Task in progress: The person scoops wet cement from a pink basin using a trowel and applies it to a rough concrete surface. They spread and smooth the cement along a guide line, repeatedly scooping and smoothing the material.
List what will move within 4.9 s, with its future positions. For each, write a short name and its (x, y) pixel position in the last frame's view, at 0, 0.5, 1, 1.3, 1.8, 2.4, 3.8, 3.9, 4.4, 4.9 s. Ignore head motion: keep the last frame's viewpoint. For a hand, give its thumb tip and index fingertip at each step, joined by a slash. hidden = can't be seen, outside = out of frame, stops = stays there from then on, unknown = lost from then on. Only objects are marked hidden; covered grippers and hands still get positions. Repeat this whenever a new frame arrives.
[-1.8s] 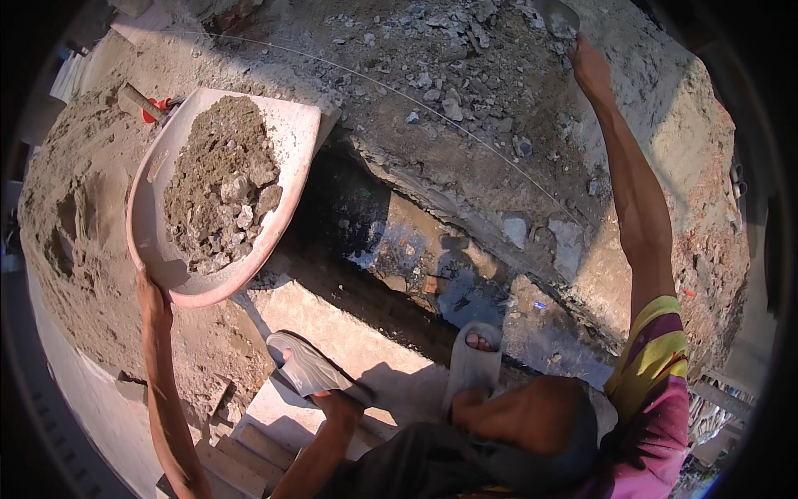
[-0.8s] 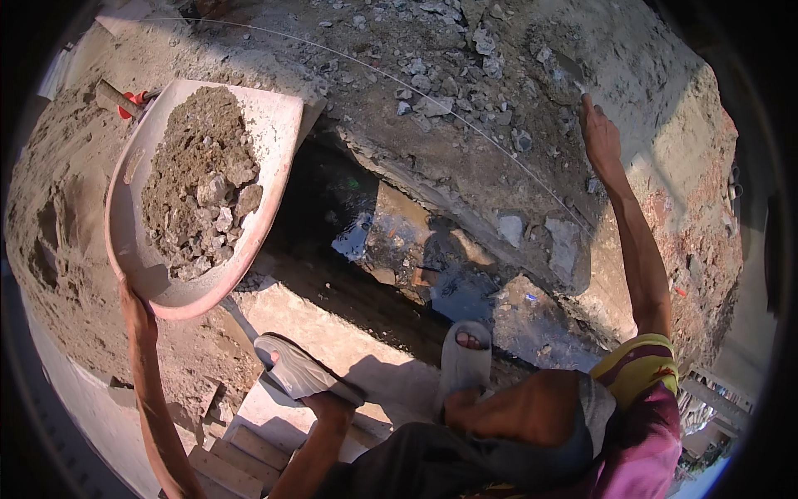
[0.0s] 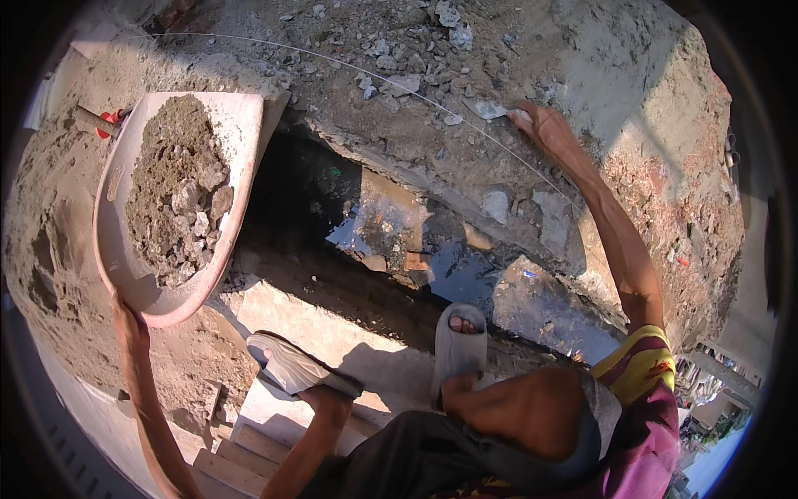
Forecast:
metal trowel: (489, 110) (483, 87) outside (469, 157) (406, 72) outside (358, 14) (383, 31) (446, 83) (436, 57)
right hand: (511, 117)/(519, 109) (522, 93)/(536, 91) (436, 9)/(448, 1) (501, 148)/(508, 150) (434, 71)/(443, 72) (424, 17)/(440, 12) (377, 8)/(397, 2) (359, 1)/outside (470, 84)/(480, 82) (462, 52)/(475, 61)

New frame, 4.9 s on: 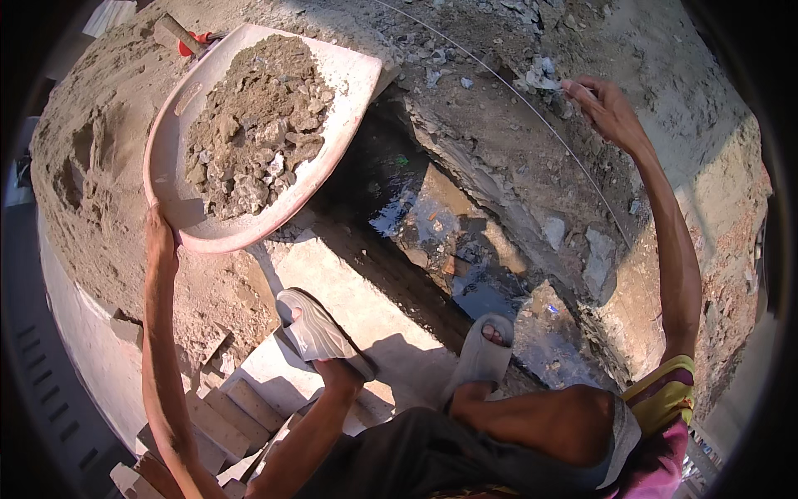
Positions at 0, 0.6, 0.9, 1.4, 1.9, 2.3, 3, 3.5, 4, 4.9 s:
metal trowel: (540, 80) (500, 132) (468, 56) (505, 16) (487, 111) (471, 95) (439, 42) (428, 26) (446, 72) (474, 35)
right hand: (566, 83)/(570, 94) (532, 117)/(537, 131) (483, 59)/(496, 59) (522, 12)/(534, 21) (515, 97)/(531, 119) (500, 98)/(515, 112) (467, 47)/(468, 62) (447, 21)/(450, 42) (472, 72)/(478, 80) (490, 37)/(503, 35)

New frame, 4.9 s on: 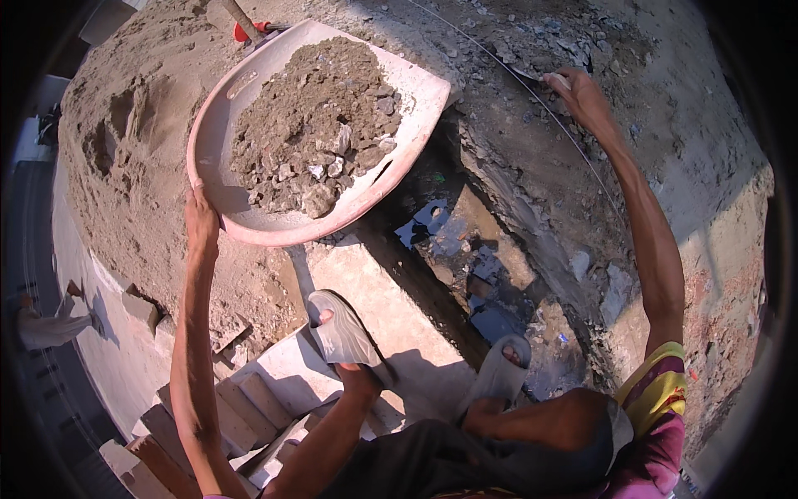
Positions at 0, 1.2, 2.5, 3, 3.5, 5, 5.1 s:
metal trowel: (525, 72) (623, 82) (612, 164) (587, 147) (588, 137) (572, 78) (583, 75)
left hand: (191, 186)/(203, 191) (197, 186)/(198, 193) (582, 106)/(539, 58) (583, 127)/(549, 70) (586, 115)/(549, 72) (535, 117)/(506, 91) (538, 113)/(508, 88)
right hand: (540, 77)/(550, 75) (629, 131)/(628, 110) (627, 188)/(629, 188) (601, 165)/(606, 165) (602, 148)/(602, 160) (599, 116)/(596, 99) (603, 125)/(601, 109)

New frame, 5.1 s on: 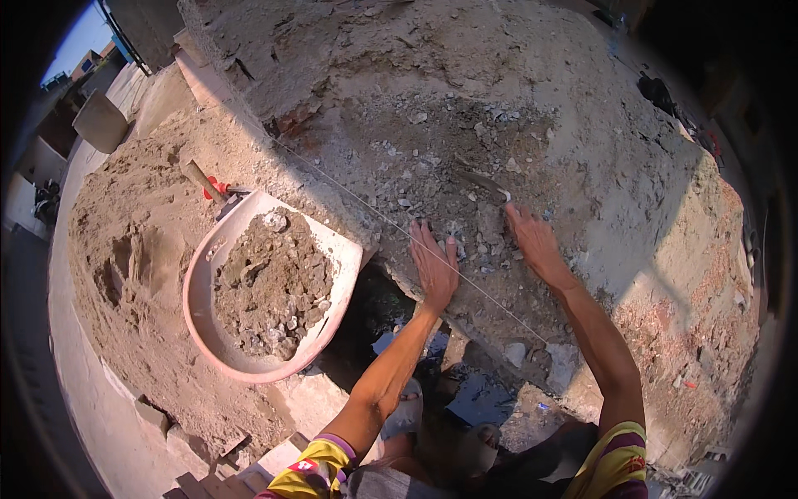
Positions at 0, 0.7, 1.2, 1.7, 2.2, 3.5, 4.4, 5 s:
metal trowel: (489, 185) (530, 276) (479, 259) (492, 256) (471, 202) (448, 173) (360, 151) (338, 130)
left hand: (451, 239)/(423, 222) (453, 227)/(441, 208) (453, 229)/(442, 210) (471, 233)/(450, 214) (440, 175)/(412, 162) (409, 218)/(395, 203) (412, 215)/(385, 199) (416, 220)/(400, 205)
right hand: (516, 225)/(511, 211) (553, 290)/(558, 284) (489, 269)/(497, 264) (487, 260)/(496, 263) (466, 206)/(483, 206) (486, 196)/(486, 181) (402, 164)/(391, 152) (369, 126)/(363, 123)

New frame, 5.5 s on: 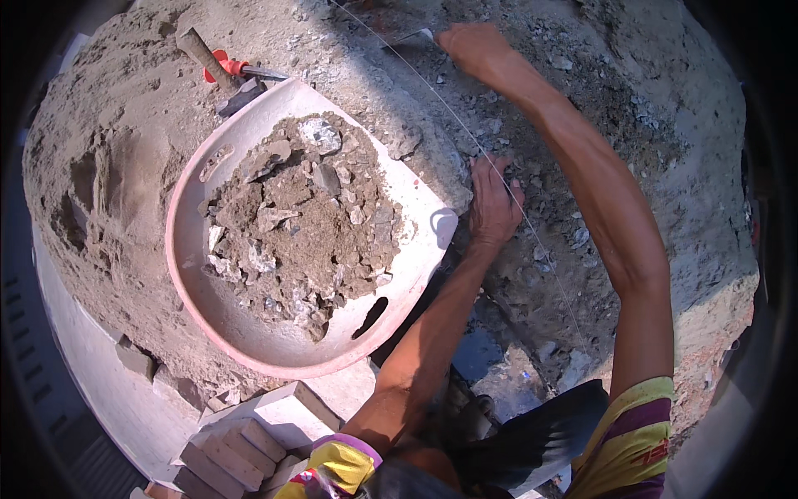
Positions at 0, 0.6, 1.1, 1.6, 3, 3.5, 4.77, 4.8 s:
metal trowel: (414, 37) (500, 126) (539, 152) (512, 124) (465, 81) (477, 96) (539, 294) (536, 286)
left hand: (507, 183)/(495, 157) (502, 181)/(472, 148) (499, 180)/(462, 146) (506, 186)/(469, 150) (503, 182)/(470, 147) (504, 181)/(468, 146) (513, 176)/(511, 152) (513, 178)/(512, 154)
right hand: (455, 54)/(450, 50) (539, 139)/(536, 130) (560, 154)/(559, 149) (559, 144)/(551, 137) (514, 103)/(507, 90) (525, 122)/(516, 108) (533, 326)/(526, 329) (528, 314)/(521, 317)

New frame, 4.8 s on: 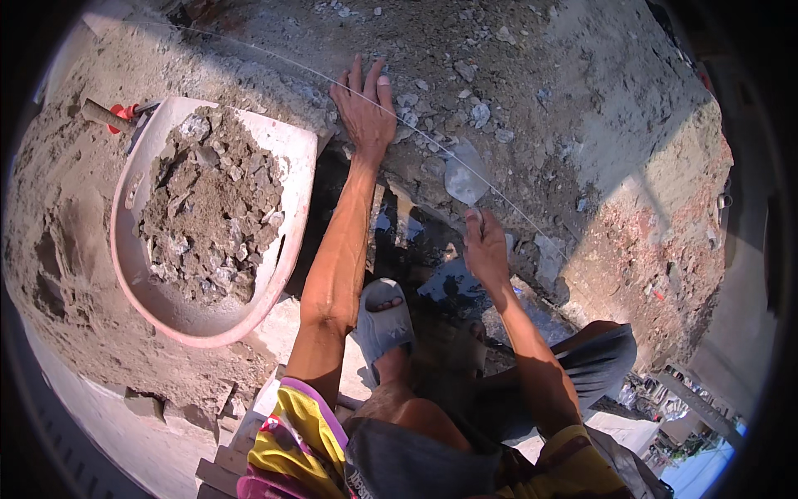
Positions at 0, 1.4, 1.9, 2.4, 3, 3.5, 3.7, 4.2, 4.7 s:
metal trowel: (466, 181) (230, 235) (614, 94) (526, 97) (430, 62) (406, 71) (424, 68) (473, 121) (529, 145)
left hand: (388, 80)/(382, 62) (166, 234)/(150, 222) (393, 171)/(391, 154) (446, 137)/(408, 116) (452, 124)/(404, 106) (447, 126)/(394, 112) (442, 127)/(388, 115) (441, 126)/(402, 107) (428, 119)/(406, 97)
right hand: (467, 211)/(466, 219) (265, 283)/(267, 247) (596, 150)/(598, 129) (538, 146)/(545, 134) (468, 95)/(470, 82) (443, 96)/(439, 82) (472, 98)/(469, 84) (504, 154)/(510, 143) (535, 182)/(539, 176)

